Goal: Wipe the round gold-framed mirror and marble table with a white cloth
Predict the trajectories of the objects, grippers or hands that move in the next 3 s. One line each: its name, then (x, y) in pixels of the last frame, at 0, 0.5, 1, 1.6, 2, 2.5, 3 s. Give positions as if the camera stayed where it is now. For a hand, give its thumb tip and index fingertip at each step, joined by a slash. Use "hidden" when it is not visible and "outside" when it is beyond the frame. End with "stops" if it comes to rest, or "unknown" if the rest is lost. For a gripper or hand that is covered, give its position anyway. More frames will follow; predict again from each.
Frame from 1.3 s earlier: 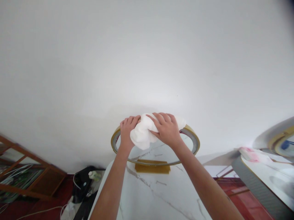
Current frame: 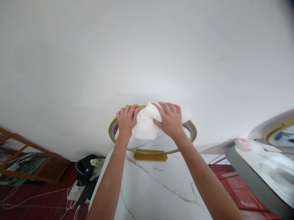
white cloth: (149, 121) (148, 121) (166, 124) (148, 120) (150, 120) (142, 122) (119, 129)
left hand: (137, 110)/(138, 106) (138, 111)/(139, 107) (138, 110)/(139, 107) (137, 110)/(138, 106) (127, 115)/(130, 107) unknown
right hand: (153, 118)/(153, 103) (149, 121)/(147, 106) (169, 124)/(173, 110) (149, 122)/(146, 107) (150, 122)/(148, 108) (142, 123)/(142, 107) (113, 139)/(106, 128)

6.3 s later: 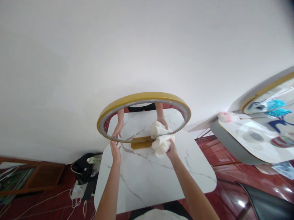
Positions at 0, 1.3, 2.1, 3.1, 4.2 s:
white cloth: (162, 145) (193, 117) (196, 119) (173, 149) (160, 148)
left hand: (114, 142)/(114, 139) (159, 140)/(160, 139) (189, 116)/(196, 106) (159, 146)/(163, 138) (138, 158)/(137, 149)
right hand: (170, 138)/(167, 137) (193, 123)/(195, 111) (193, 127)/(195, 116) (180, 145)/(177, 145) (152, 153)/(152, 144)

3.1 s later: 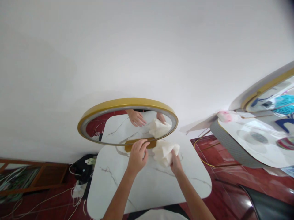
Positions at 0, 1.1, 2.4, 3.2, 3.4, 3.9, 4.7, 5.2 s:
white cloth: (165, 153) (153, 151) (150, 153) (148, 154) (155, 152) (142, 154) (159, 149) (159, 149)
left hand: (146, 151)/(150, 143) (131, 161)/(130, 152) (130, 161)/(127, 153) stops
right hand: (172, 148)/(169, 148) (145, 156)/(145, 147) (143, 159)/(142, 151) (138, 154)/(141, 146) (146, 152)/(149, 145) (132, 158)/(134, 149) (152, 149)/(151, 141) (152, 151)/(151, 142)

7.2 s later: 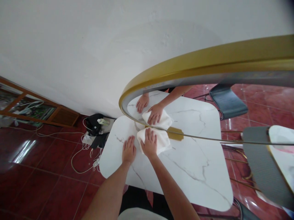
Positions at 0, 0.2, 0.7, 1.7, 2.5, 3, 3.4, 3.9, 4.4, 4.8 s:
white cloth: (154, 140) (153, 138) (173, 168) (183, 164) (183, 160) (153, 150) (183, 164) (161, 167) (164, 172) (179, 188)
right hand: (141, 140)/(147, 129) (140, 136)/(147, 126) (161, 177)/(163, 161) (169, 165)/(176, 153) (170, 157)/(178, 148) (144, 152)/(150, 140) (172, 157)/(182, 151) (150, 176)/(155, 160) (151, 175)/(160, 162) (166, 188)/(176, 176)

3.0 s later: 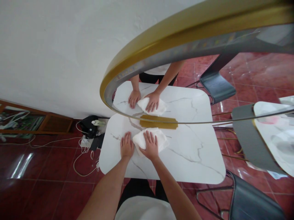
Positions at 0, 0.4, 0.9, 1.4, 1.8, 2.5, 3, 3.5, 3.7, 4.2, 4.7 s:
white cloth: (150, 141) (179, 150) (159, 156) (162, 160) (177, 171) (158, 159) (160, 156) (171, 145) (162, 141) (171, 142) (187, 156)
right hand: (141, 145)/(146, 133) (168, 145)/(178, 138) (150, 166)/(152, 150) (151, 165)/(158, 152) (166, 173)/(174, 161) (148, 168)/(154, 152) (149, 159)/(157, 147) (162, 142)/(172, 137) (152, 141)/(161, 134) (163, 139)/(173, 134) (176, 157)/(183, 147)

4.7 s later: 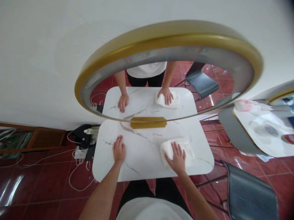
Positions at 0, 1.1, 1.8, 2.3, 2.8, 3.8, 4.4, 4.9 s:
white cloth: (177, 151) (186, 132) (185, 151) (194, 128) (204, 145) (203, 155) (162, 158) (136, 156)
left hand: (123, 144)/(122, 136) (161, 148)/(161, 139) (160, 148)/(160, 139) (161, 148)/(160, 139) (161, 147)/(160, 139) (161, 148)/(161, 139) (149, 159)/(149, 154) (127, 156)/(128, 147)
right hand: (167, 154)/(173, 143) (177, 136)/(181, 126) (179, 161)/(178, 145) (185, 131)/(188, 121) (193, 149)/(198, 138) (192, 150)/(200, 143) (156, 160)/(155, 149) (141, 164)/(139, 152)

